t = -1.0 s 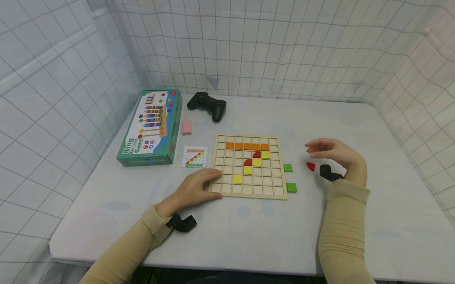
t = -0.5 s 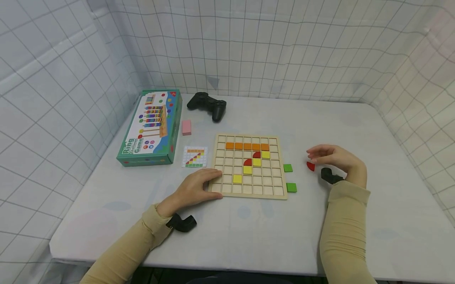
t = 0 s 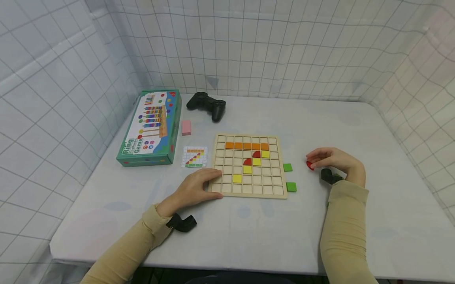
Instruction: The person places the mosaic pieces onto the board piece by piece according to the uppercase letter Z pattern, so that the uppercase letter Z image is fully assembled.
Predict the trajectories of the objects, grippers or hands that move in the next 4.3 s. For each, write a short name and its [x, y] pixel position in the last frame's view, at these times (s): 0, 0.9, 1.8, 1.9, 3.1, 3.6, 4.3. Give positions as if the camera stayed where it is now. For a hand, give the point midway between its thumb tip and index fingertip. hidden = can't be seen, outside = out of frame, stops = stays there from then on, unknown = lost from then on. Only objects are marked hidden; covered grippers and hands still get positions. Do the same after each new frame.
red quarter-circle mosaic piece: [310, 165] [307, 161] [281, 147] [274, 148] [237, 170] stops
right hand: [302, 162] [299, 161] [272, 148] [265, 147] [231, 167] [245, 151] [318, 137]

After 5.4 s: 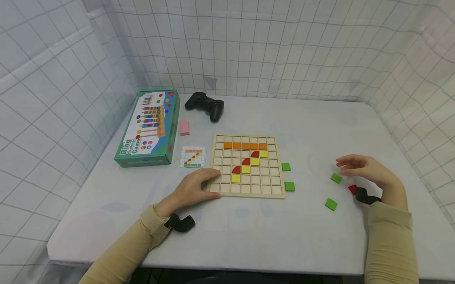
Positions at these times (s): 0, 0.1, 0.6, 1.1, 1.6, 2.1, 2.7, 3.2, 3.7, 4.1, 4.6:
green square mosaic piece: [336, 178] [336, 178] [336, 178] [336, 178] [336, 177] [333, 176] [293, 165] [240, 179] [225, 185] stops
right hand: [332, 167] [332, 168] [331, 173] [331, 174] [329, 175] [324, 176] [287, 166] [235, 176] [220, 183] [226, 175] [278, 152]

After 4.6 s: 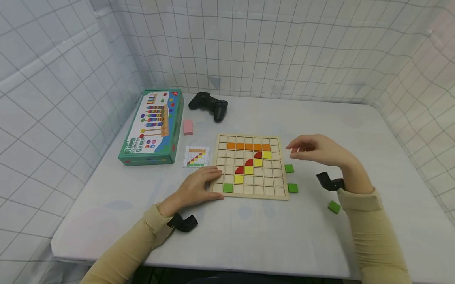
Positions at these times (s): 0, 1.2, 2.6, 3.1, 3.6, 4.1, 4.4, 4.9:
red quarter-circle mosaic piece: [357, 191] [357, 191] [357, 192] [354, 189] [348, 181] [348, 180] [347, 179] [325, 168]
right hand: [282, 153] [351, 169] [347, 184] [345, 184] [341, 181] [339, 181] [337, 182] [315, 170]

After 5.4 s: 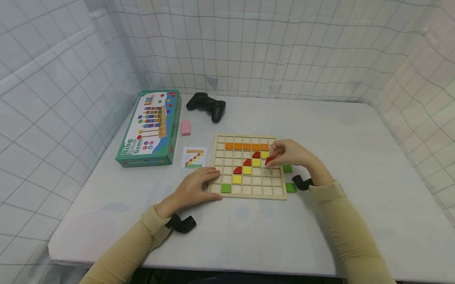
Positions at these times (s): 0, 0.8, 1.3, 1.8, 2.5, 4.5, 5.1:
red quarter-circle mosaic piece: [269, 160] [228, 170] [227, 176] stops
right hand: [262, 162] [222, 168] [217, 175] [217, 177] [218, 175] [280, 162] [280, 166]

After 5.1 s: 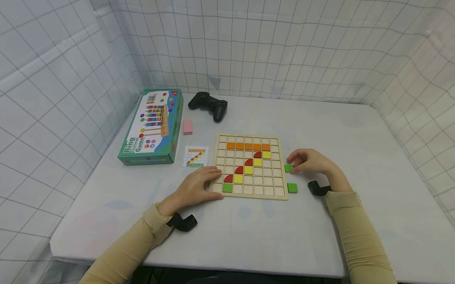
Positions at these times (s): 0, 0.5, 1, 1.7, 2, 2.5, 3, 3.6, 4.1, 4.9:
green square mosaic piece: [289, 168] [289, 167] [290, 167] [271, 168] [249, 177] [238, 186] stops
right hand: [282, 166] [282, 167] [282, 166] [265, 166] [244, 174] [232, 182] [240, 180] [271, 172] [283, 178] [283, 187]

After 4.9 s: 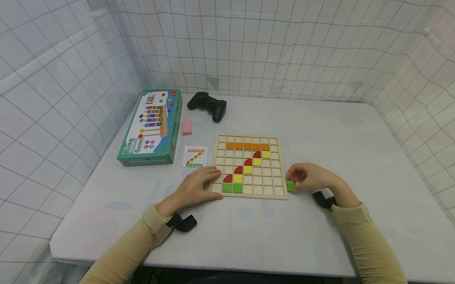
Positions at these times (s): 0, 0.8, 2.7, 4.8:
green square mosaic piece: [291, 186] [292, 185] [248, 187] [248, 188]
green square mosaic piece: [334, 205] [334, 205] [334, 205] [291, 180]
right hand: [283, 186] [284, 187] [242, 185] [285, 177]

